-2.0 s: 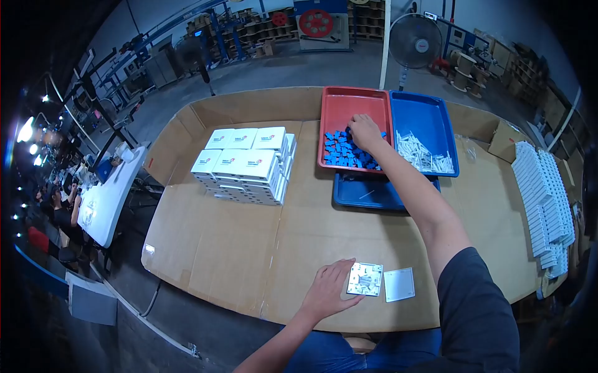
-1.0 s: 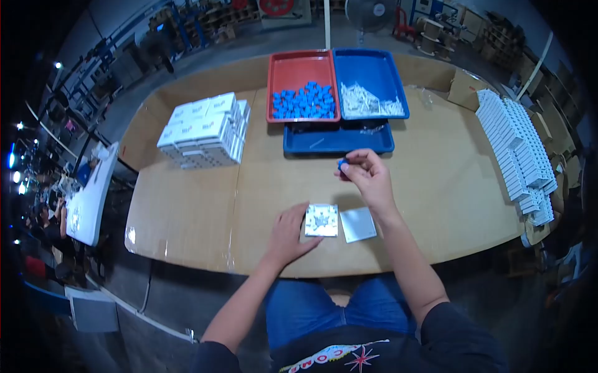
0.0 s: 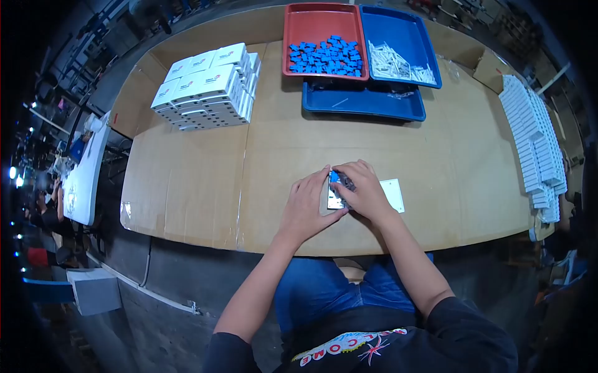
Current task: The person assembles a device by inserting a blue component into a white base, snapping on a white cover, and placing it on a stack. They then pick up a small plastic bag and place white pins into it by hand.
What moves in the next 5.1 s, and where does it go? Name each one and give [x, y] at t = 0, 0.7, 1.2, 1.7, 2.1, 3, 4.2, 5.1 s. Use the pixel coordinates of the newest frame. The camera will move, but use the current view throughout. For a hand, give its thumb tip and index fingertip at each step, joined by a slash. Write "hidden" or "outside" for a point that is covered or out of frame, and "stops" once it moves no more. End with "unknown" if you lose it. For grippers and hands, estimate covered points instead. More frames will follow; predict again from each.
small blue connector: [334, 176] [335, 179] [333, 177] [335, 175] [352, 209] [394, 227] [390, 248] hidden
white square device base: [338, 195] [340, 193] [341, 191] [343, 190] [348, 224] [371, 232] [373, 237] [375, 236]
white square cover with logo: [391, 196] [391, 196] [391, 196] [409, 229] [411, 206] [425, 221] [385, 219] [385, 229]
left hand: [344, 210]/[328, 167] [345, 209]/[328, 167] [343, 212]/[330, 169] [355, 212]/[331, 180] [350, 246]/[322, 207] [350, 236]/[355, 198] [345, 218]/[381, 214] [358, 212]/[389, 213]
right hand: [337, 186]/[336, 171] [336, 184]/[338, 174] [361, 199]/[359, 178] [399, 241]/[406, 223] [404, 200]/[408, 200] [424, 238]/[422, 211] [395, 229]/[378, 208] [384, 234]/[374, 220]

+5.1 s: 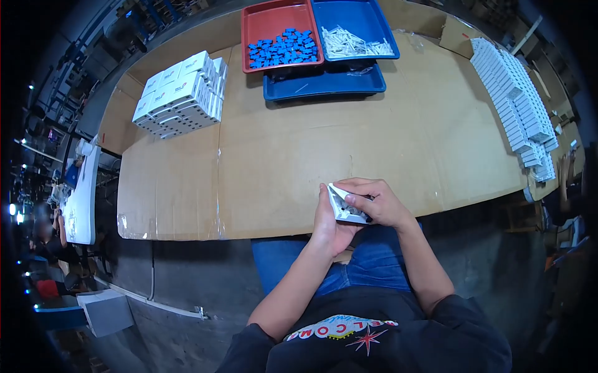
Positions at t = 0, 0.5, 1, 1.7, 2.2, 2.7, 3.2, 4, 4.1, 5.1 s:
white square device base: [346, 208] [348, 203] [343, 201] hidden hidden hidden [378, 195] [404, 303] [392, 299] [367, 179]
white square cover with logo: [346, 195] [347, 189] [345, 189] [349, 206] [357, 214] [350, 191] [377, 210] [401, 309] [392, 308] [365, 198]
left hand: [321, 184]/[355, 182] [323, 180]/[354, 179] [321, 179]/[348, 177] [343, 188]/[352, 173] [363, 214]/[363, 186] [351, 196]/[332, 161] [375, 227]/[360, 175] [390, 324]/[393, 295] [378, 321]/[380, 296] [362, 191]/[357, 171]
right hand: [346, 200]/[337, 189] [344, 186]/[336, 184] [338, 193]/[332, 186] [362, 191]/[354, 163] [370, 199]/[365, 193] [359, 206]/[355, 184] [383, 219]/[384, 187] [412, 309]/[427, 277] [401, 309]/[406, 279] [373, 197]/[376, 178]

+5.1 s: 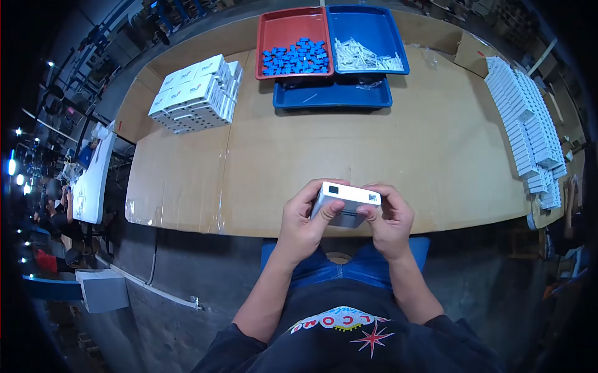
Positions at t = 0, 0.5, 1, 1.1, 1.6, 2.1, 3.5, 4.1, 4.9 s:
white square device base: [351, 193] [331, 156] [317, 132] [315, 120] [370, 122] hidden hidden hidden hidden
white square cover with logo: [347, 211] [338, 164] [352, 141] [354, 137] [365, 119] [479, 134] [529, 122] hidden hidden
left hand: [343, 204]/[343, 185] [316, 139]/[331, 143] [304, 110]/[304, 105] [306, 106]/[298, 98] [368, 147]/[354, 125] [392, 190]/[389, 163] [392, 191]/[395, 172] [395, 186]/[395, 178] [243, 167]/[245, 166]
right hand: [355, 211]/[362, 193] [346, 176]/[355, 159] [331, 134]/[323, 134] [331, 128]/[330, 121] [359, 141]/[375, 108] [500, 125]/[475, 115] [517, 117]/[530, 122] [480, 156]/[477, 156] [334, 83]/[325, 81]

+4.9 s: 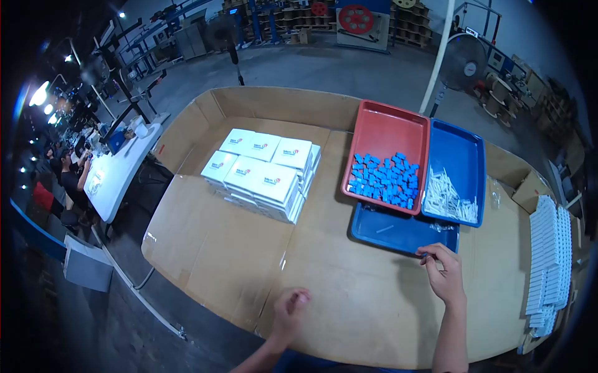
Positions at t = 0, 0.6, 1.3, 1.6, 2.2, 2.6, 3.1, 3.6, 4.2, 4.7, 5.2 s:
white square case with logo: hidden [286, 131] [284, 137] [282, 139] [294, 103] [347, 249] [357, 345] outside outside outside outside
left hand: [304, 295]/[306, 292] [311, 307]/[306, 297] unknown
right hand: [429, 257]/[422, 251] [330, 128]/[326, 128] unknown

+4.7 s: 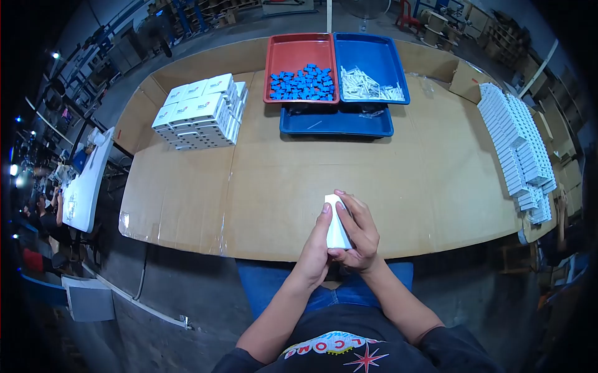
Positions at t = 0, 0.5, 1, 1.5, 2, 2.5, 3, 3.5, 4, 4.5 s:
white square case with logo: [336, 223] [334, 227] [334, 221] [335, 201] [317, 173] [318, 159] [315, 166] [314, 179] [307, 193] [302, 195]
left hand: [324, 205]/[344, 202] [319, 208]/[345, 210] [321, 211]/[342, 209] [321, 192]/[337, 189] [317, 170]/[307, 150] [314, 157]/[312, 138] [311, 164]/[305, 140] [335, 198]/[305, 147] [317, 204]/[300, 163] [295, 206]/[297, 166]
right hand: [325, 254]/[336, 204] [325, 259]/[332, 207] [331, 248]/[333, 203] [335, 216]/[334, 183] [329, 198]/[327, 171] [327, 190]/[328, 158] [327, 194]/[325, 163] [324, 184]/[319, 168] [308, 196]/[310, 171] [308, 199]/[307, 173]

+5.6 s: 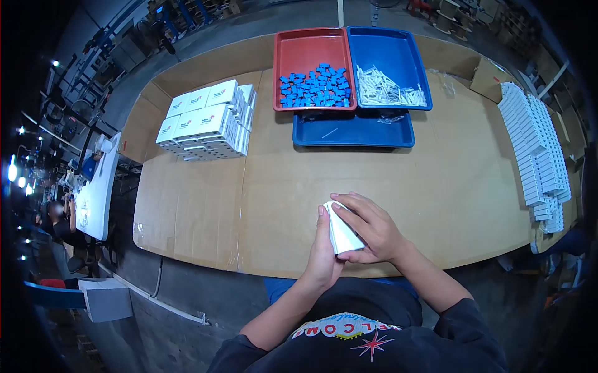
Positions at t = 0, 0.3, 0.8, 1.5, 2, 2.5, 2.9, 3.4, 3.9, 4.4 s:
white square case with logo: [344, 228] [345, 227] [337, 222] [321, 227] [332, 205] [354, 216] [352, 217] [345, 221] [329, 219] [329, 213]
left hand: [319, 208]/[348, 202] [320, 208]/[346, 201] [343, 243]/[321, 189] [316, 243]/[312, 196] [327, 221]/[318, 178] [328, 191]/[363, 196] [326, 191]/[358, 193] unknown
right hand: [338, 258]/[336, 207] [342, 251]/[339, 205] [339, 228]/[335, 201] [326, 228]/[323, 201] [346, 216]/[342, 192] [344, 240]/[348, 198] [339, 244]/[345, 200] [332, 247]/[341, 204] [330, 245]/[332, 208] [336, 217]/[329, 201]

